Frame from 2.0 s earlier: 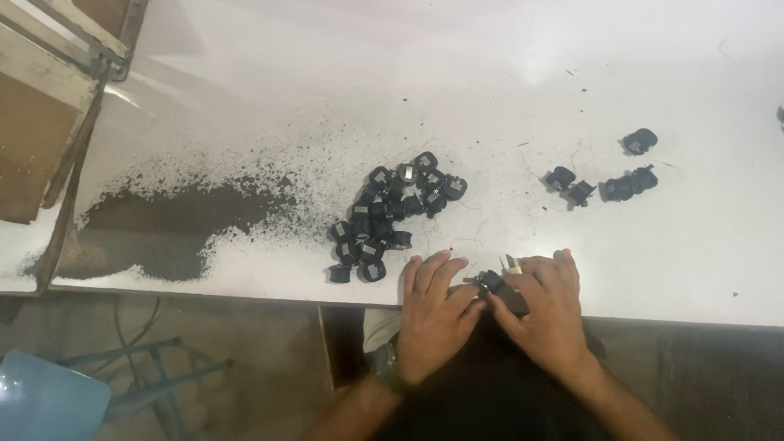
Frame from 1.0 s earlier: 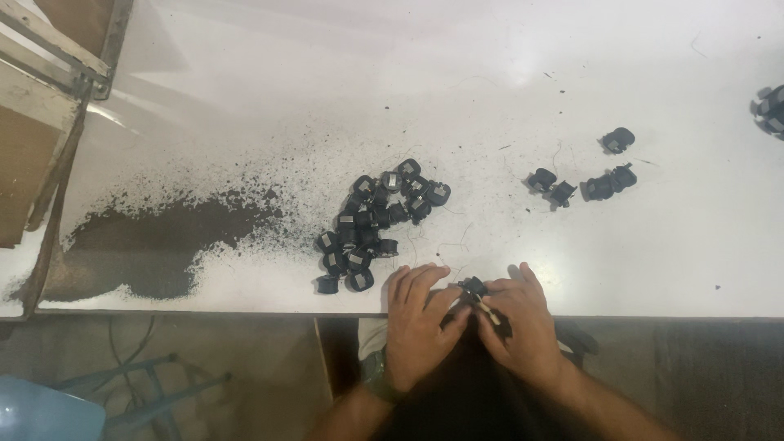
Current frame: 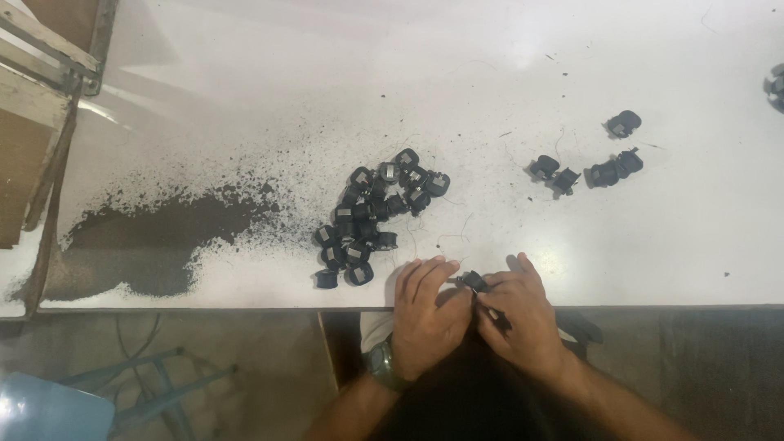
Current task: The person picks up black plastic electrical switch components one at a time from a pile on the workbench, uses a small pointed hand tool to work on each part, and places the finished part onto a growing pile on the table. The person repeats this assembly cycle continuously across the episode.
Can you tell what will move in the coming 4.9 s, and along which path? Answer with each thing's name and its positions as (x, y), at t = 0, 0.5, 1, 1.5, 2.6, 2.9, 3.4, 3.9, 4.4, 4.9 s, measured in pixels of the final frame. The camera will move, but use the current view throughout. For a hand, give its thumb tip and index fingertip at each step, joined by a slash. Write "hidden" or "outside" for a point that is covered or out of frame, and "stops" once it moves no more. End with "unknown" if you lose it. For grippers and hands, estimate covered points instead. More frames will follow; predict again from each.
small pointed hand tool: (489, 311) (503, 301) (595, 242) (663, 173) (524, 234) (538, 274) (558, 271) (649, 205) (652, 182) (625, 186)
black plastic switch component: (472, 283) (489, 271) (572, 228) (629, 204) (505, 258) (518, 256) (532, 249) (606, 189) (680, 126) (680, 126)
black plastic switch component: (386, 241) (386, 241) (386, 241) (386, 241) (386, 241) (386, 241) (386, 241) (386, 241) (521, 209) (556, 234)
black plastic switch component: (365, 230) (365, 230) (365, 230) (365, 230) (365, 230) (365, 230) (365, 230) (365, 230) (482, 190) (493, 199)
left hand: (466, 298)/(467, 289) (480, 284)/(481, 278) (574, 241)/(575, 230) (634, 196)/(634, 183) (493, 259)/(488, 257) (513, 260)/(506, 255) (530, 257)/(526, 250) (550, 212)/(547, 190) (582, 197)/(597, 173) (625, 218)/(636, 207)
right hand: (481, 308)/(485, 298) (500, 306)/(503, 296) (591, 252)/(594, 238) (647, 213)/(656, 179) (515, 274)/(519, 245) (529, 277)/(540, 256) (546, 271)/(551, 251) (630, 199)/(642, 182) (658, 211)/(651, 190) (622, 228)/(623, 195)

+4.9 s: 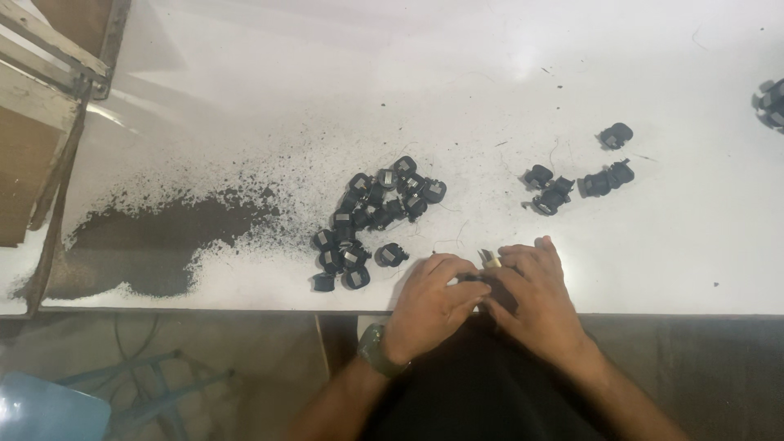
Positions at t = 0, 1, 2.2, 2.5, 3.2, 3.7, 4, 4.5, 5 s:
small pointed hand tool: (491, 261) (487, 315) (486, 315) (480, 315) (496, 267) (489, 272) (480, 276) (472, 278) (474, 327)
black plastic switch component: (473, 282) (463, 291) (464, 281) (461, 288) (477, 288) (473, 291) (461, 296) (450, 301) (454, 304)
left hand: (477, 298)/(485, 289) (460, 307)/(453, 294) (457, 294)/(455, 286) (453, 297)/(454, 289) (459, 294)/(456, 282) (462, 302)/(461, 292) (444, 297)/(441, 291) (435, 304)/(428, 299) (442, 315)/(436, 309)
right hand: (488, 302)/(487, 271) (478, 315)/(485, 299) (478, 314)/(480, 304) (476, 316)/(472, 306) (481, 301)/(487, 274) (477, 308)/(484, 283) (469, 312)/(473, 286) (461, 318)/(466, 291) (466, 326)/(469, 309)

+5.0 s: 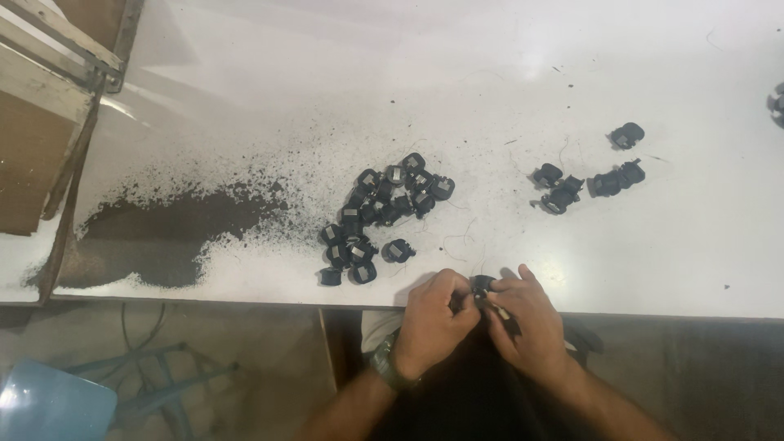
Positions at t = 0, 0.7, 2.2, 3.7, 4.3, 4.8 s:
small pointed hand tool: (500, 311) (571, 250) (529, 278) (508, 307) (508, 308) (500, 306)
black plastic switch component: (481, 287) (572, 212) stops
black plastic switch component: (397, 251) (410, 247) (495, 277) (489, 278) stops
left hand: (469, 298)/(463, 291) (426, 251)/(406, 238) (487, 301)/(475, 283) (479, 300)/(481, 287) (479, 291)/(474, 285) (474, 293)/(475, 283)
right hand: (491, 311)/(496, 293) (567, 260)/(566, 251) (515, 294)/(520, 281) (498, 305)/(501, 290) (498, 307)/(500, 294) (494, 305)/(493, 297)

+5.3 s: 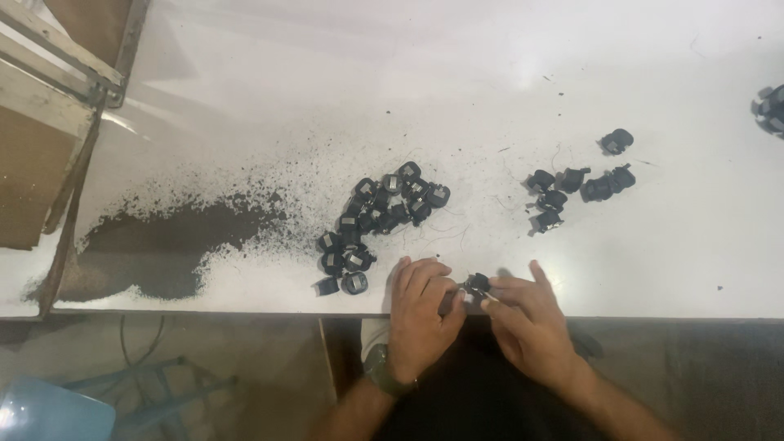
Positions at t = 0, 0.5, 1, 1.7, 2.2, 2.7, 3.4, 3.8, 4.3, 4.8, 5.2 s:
small pointed hand tool: (492, 300) (506, 263) (500, 268) (502, 316) (504, 318) (574, 228) (488, 311) (507, 260) (511, 254) (505, 304) (504, 307)
black plastic switch component: (477, 285) (482, 284) (482, 290) (487, 292) (490, 293) (538, 266) (616, 222) stops
black plastic switch component: (354, 283) (354, 283) (354, 283) (354, 283) (354, 283) (354, 283) (397, 301) (491, 284) (491, 272) (486, 278) (485, 279)
left hand: (462, 296)/(455, 282) (469, 288)/(467, 280) (475, 294)/(474, 284) (476, 300)/(470, 290) (475, 303)/(469, 295) (449, 294)/(438, 285) (405, 302)/(391, 286) (510, 299)/(479, 280) (478, 290)/(479, 272) (476, 291)/(471, 280) (482, 296)/(479, 290)
right hand: (495, 314)/(486, 303) (492, 300)/(498, 272) (492, 307)/(493, 281) (493, 316)/(499, 300) (493, 316)/(495, 300) (563, 237)/(576, 218) (479, 319)/(479, 306) (506, 309)/(501, 269) (500, 292)/(508, 264) (499, 304)/(500, 290) (495, 305)/(497, 290)

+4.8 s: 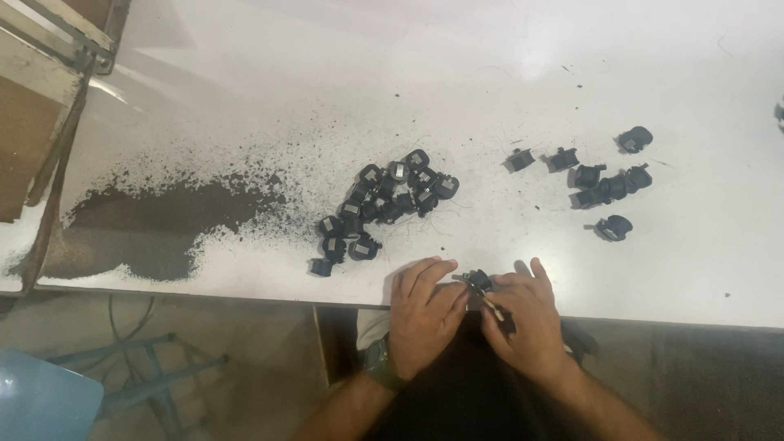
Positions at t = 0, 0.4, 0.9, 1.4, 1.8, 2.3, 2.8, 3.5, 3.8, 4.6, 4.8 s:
small pointed hand tool: (494, 310) (492, 313) (490, 317) (488, 315) (507, 289) (503, 270) (499, 273) (494, 324) (499, 323) (494, 275) (487, 272)
black plastic switch component: (477, 282) (475, 283) (474, 282) (473, 284) (479, 287) (481, 288) (480, 292) (479, 295) (482, 291) (571, 241) (571, 241)
black plastic switch component: (363, 247) (363, 247) (363, 247) (363, 247) (363, 247) (363, 247) (363, 247) (363, 247) (363, 247) (433, 291) (470, 297)
left hand: (465, 296)/(461, 284) (470, 301)/(468, 296) (464, 294)/(461, 286) (461, 299)/(464, 286) (468, 302)/(459, 282) (466, 295)/(464, 284) (466, 292)/(464, 284) (465, 308)/(459, 301) (469, 313)/(464, 306) (441, 296)/(440, 265) (456, 285)/(454, 245)
right hand: (488, 309)/(490, 296) (484, 310)/(487, 296) (482, 312)/(487, 303) (482, 308)/(480, 301) (504, 312)/(500, 295) (487, 305)/(496, 276) (483, 310)/(490, 279) (484, 319)/(489, 307) (488, 315)/(488, 301) (488, 320)/(484, 286) (477, 314)/(477, 282)

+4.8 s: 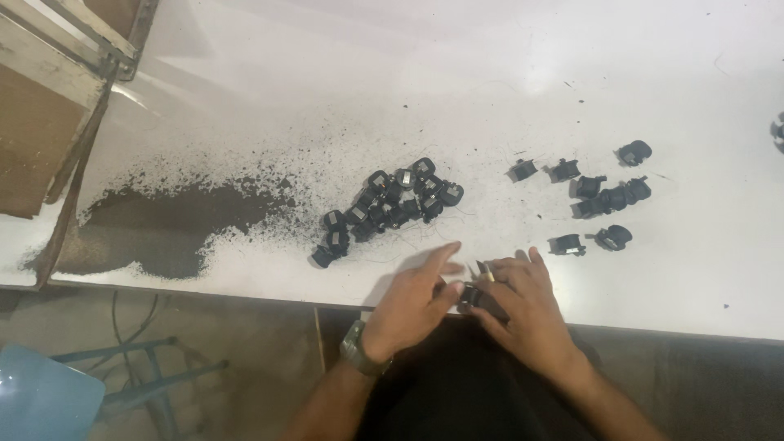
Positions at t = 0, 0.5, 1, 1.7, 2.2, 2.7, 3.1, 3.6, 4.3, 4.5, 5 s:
small pointed hand tool: (485, 272) (510, 269) (500, 313) (503, 320) (498, 316) (497, 316) (511, 270) (510, 272) (508, 298) (502, 324) (507, 327)
black plastic switch component: (468, 296) (491, 287) (485, 288) (485, 289) (482, 289) (481, 286) (487, 287) (488, 290) (486, 296) stops
left hand: (455, 283)/(453, 245) (481, 297)/(487, 279) (474, 301)/(473, 288) (480, 303)/(482, 294) (474, 299)/(471, 293) (472, 304)/(476, 290) (474, 289)/(478, 274) (476, 304)/(479, 292) (473, 302)/(467, 297) (476, 308)/(470, 302) (475, 311)/(471, 305)
right hand: (475, 313)/(475, 281) (492, 303)/(506, 277) (495, 314)/(502, 298) (493, 315)/(495, 301) (491, 319)/(494, 308) (494, 314)/(489, 301) (494, 305)/(502, 275) (494, 307)/(503, 279) (498, 316)/(502, 301) stops

